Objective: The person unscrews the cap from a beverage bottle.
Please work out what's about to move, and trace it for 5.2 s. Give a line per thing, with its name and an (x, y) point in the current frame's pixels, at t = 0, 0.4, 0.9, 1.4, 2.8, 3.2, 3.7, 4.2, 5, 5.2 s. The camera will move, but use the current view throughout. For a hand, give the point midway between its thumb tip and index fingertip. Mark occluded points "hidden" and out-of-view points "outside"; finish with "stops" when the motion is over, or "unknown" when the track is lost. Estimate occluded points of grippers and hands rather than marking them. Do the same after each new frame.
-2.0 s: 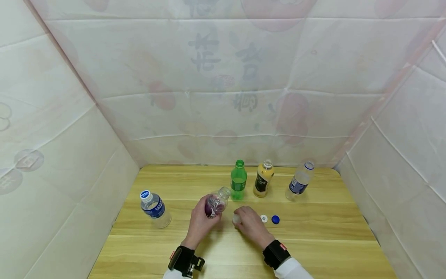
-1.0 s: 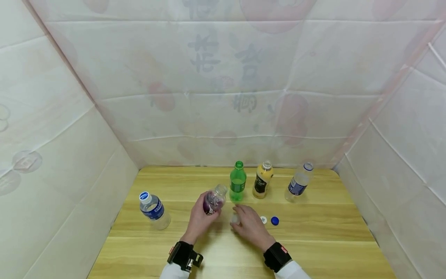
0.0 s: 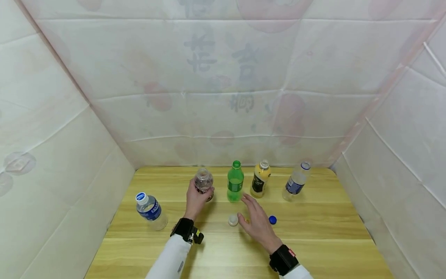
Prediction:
water bottle with bright blue label: (152, 212) (152, 212) (152, 212) (152, 212) (152, 212) (151, 210) (153, 209) (163, 206) (203, 211) (209, 212)
white bottle cap with blue top: (141, 198) (141, 198) (141, 198) (141, 198) (141, 198) (141, 197) (146, 195) (161, 191) (216, 197) (223, 200)
left hand: (203, 184) (203, 183) (197, 187) (183, 193) (136, 207) (144, 208) (150, 207) (162, 205) (202, 213) (208, 214)

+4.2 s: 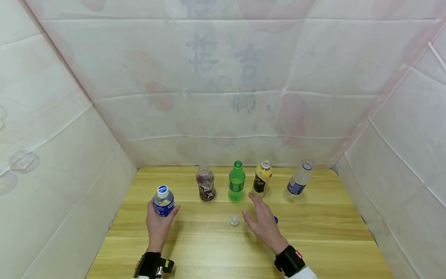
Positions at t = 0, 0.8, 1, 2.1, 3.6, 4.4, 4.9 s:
water bottle with bright blue label: (164, 205) (204, 210) (211, 212) (225, 219) stops
white bottle cap with blue top: (162, 191) (217, 197) (225, 199) (240, 210) stops
left hand: (163, 204) (203, 212) (209, 214) (221, 223) (225, 224) stops
right hand: (244, 205) (242, 202) (241, 201) (235, 205) stops

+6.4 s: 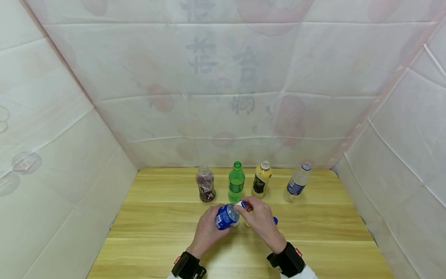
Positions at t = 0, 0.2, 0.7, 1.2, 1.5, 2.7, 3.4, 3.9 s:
water bottle with bright blue label: (226, 217) (226, 217) (225, 217) (226, 217) (226, 217) (225, 217) (219, 213) (215, 212)
white bottle cap with blue top: (242, 205) (242, 205) (240, 205) (241, 205) (240, 205) (241, 205) (250, 201) (269, 206)
left hand: (224, 220) (223, 220) (223, 220) (223, 220) (223, 220) (223, 220) (217, 217) (213, 213)
right hand: (235, 207) (234, 207) (233, 206) (234, 203) (234, 207) (234, 207) (246, 205) (265, 210)

